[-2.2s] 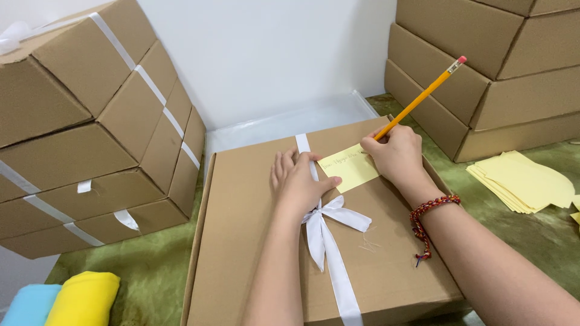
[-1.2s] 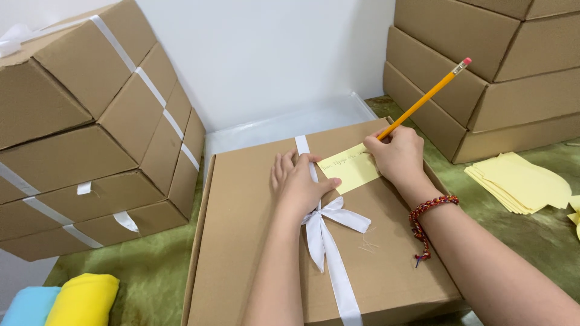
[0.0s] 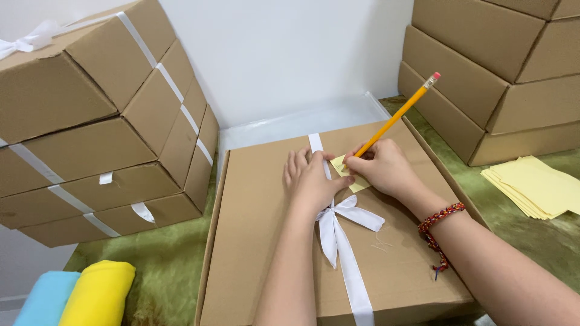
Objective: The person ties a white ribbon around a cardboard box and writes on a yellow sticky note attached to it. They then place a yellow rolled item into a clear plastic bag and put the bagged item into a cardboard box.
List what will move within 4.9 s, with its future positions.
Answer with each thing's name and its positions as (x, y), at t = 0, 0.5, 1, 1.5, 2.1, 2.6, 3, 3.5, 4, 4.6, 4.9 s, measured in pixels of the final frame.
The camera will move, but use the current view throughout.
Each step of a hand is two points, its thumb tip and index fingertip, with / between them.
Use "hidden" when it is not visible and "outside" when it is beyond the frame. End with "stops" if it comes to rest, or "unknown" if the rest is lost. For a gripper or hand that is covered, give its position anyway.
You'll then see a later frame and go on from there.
orange pencil with pink eraser: (393, 120) (393, 119) (410, 113) (464, 112) (439, 121) (408, 124) (404, 133) (414, 125) (421, 124) (436, 126) (416, 121)
yellow sticky note: (350, 174) (351, 174) (354, 172) (363, 166) (361, 166) (356, 168) (353, 169) (355, 168) (357, 169) (363, 165) (357, 168)
right hand: (348, 164)/(346, 164) (348, 162)/(348, 162) (356, 152)/(355, 153) (386, 127)/(381, 125) (372, 130)/(368, 129) (357, 156)/(354, 150) (354, 159)/(350, 150) (356, 150)/(356, 145) (356, 150)/(356, 144) (389, 114)/(384, 107) (355, 152)/(354, 147)

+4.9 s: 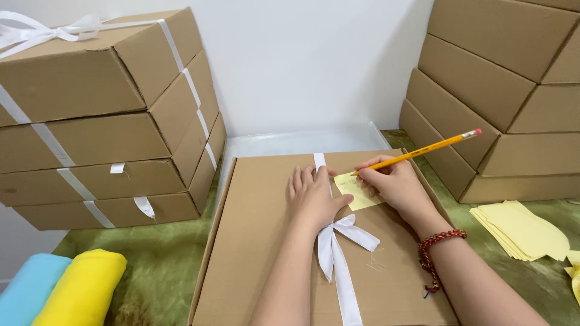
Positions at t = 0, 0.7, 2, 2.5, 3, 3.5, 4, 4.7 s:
orange pencil with pink eraser: (416, 153) (465, 165) (418, 152) (408, 150) (408, 150) (407, 150) (407, 148) (411, 148)
right hand: (357, 175)/(356, 170) (403, 150)/(401, 149) (360, 174)/(356, 170) (360, 180)/(358, 179) (361, 182)/(358, 181) (359, 182)/(356, 180) (361, 182)/(359, 184) (366, 180)/(365, 180)

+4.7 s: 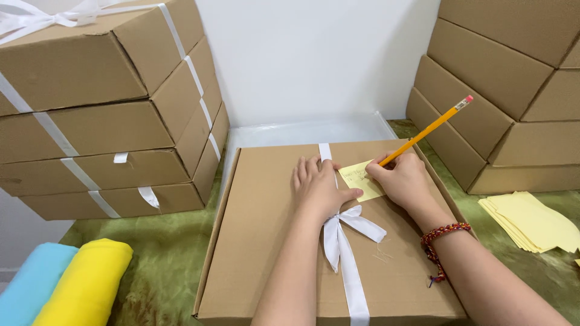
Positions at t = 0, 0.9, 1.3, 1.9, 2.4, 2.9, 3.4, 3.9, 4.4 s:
orange pencil with pink eraser: (420, 137) (425, 135) (426, 134) (464, 140) (473, 155) (457, 151) (409, 167) (367, 195) (358, 199)
yellow sticky note: (362, 181) (365, 181) (365, 181) (372, 176) (376, 173) (287, 151) (330, 185) (318, 183) (318, 185)
left hand: (361, 194)/(337, 169) (362, 194)/(337, 169) (361, 194)/(337, 168) (360, 193)/(341, 167) (352, 181)/(343, 154) (262, 160)/(254, 141) (302, 188)/(282, 164) (296, 190)/(283, 167) (299, 190)/(284, 170)
right hand: (372, 169)/(371, 170) (375, 167)/(373, 167) (377, 165)/(376, 168) (394, 155)/(389, 154) (408, 141)/(403, 139) (396, 144)/(389, 140) (365, 148)/(350, 142) (339, 168)/(332, 161) (335, 173)/(330, 172)

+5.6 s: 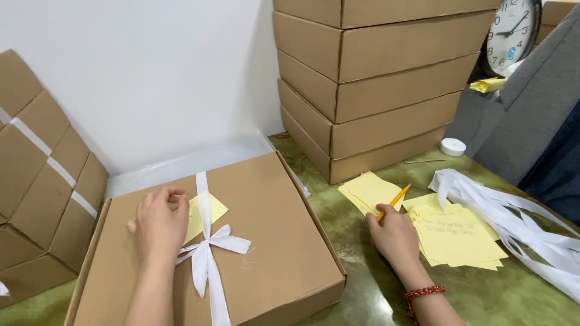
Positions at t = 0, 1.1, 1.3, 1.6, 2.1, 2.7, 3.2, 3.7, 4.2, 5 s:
yellow sticky note: (201, 216) (201, 216) (190, 212) (186, 190) outside hidden hidden hidden hidden hidden
cardboard box with white ribbon bow: (208, 249) (217, 248) (215, 247) (218, 227) (124, 105) outside outside outside stops
clear plastic zip bag: hidden hidden hidden hidden (6, 258) (6, 258) (6, 258) (6, 258) (6, 258) (174, 209)
left hand: (181, 201)/(184, 198) outside outside outside outside outside outside (121, 257)/(115, 241) (240, 251)/(231, 235) (239, 257)/(228, 242)
right hand: (372, 215)/(379, 209) (328, 243)/(310, 248) (324, 248)/(308, 248) (334, 233)/(318, 228) unknown

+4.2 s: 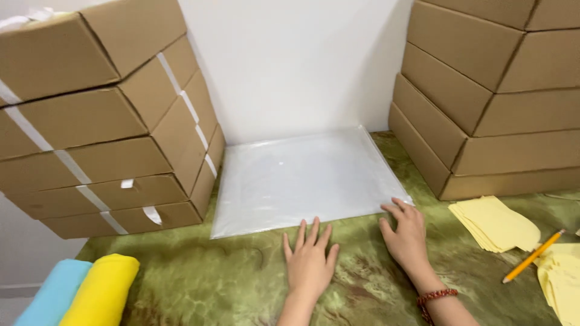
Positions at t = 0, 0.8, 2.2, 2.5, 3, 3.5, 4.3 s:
clear plastic zip bag: (304, 179) (307, 187) (323, 207) (341, 209) (325, 222) (311, 226) (310, 226)
left hand: (341, 245)/(331, 226) (339, 250)/(328, 232) (358, 258)/(360, 258) (332, 246)/(338, 248) (256, 238)/(255, 229) (400, 261)/(390, 246) (391, 245)/(386, 245)
right hand: (384, 219)/(383, 208) (396, 211)/(393, 215) (421, 203)/(399, 210) (421, 222)/(417, 218) (407, 216)/(409, 215) (392, 230)/(393, 252) (389, 231)/(404, 255)

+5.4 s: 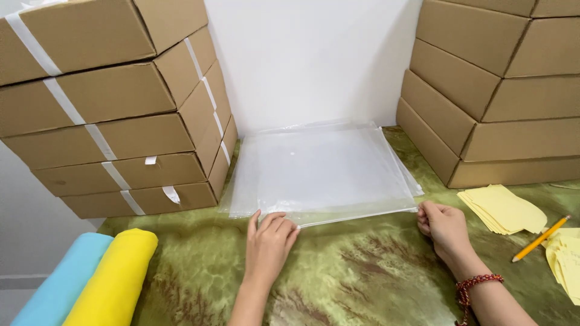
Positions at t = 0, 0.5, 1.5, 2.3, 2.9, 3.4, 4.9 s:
clear plastic zip bag: (331, 177) (343, 180) (355, 189) (347, 187) (348, 188) (347, 200) (353, 208)
yellow rolled cloth: (114, 279) (114, 279) (114, 279) (114, 279) (114, 279) (114, 279) (368, 241)
left hand: (298, 232)/(295, 231) (278, 227)/(275, 229) (319, 247)/(319, 237) (306, 233)/(326, 211) (313, 233)/(325, 206) (153, 239)/(142, 222) (367, 214)/(331, 195)
right hand: (421, 209)/(422, 218) (441, 205)/(448, 214) (455, 195)/(451, 219) (339, 215)/(339, 197) (323, 224)/(317, 206) (326, 232)/(317, 235) (385, 202)/(343, 219)

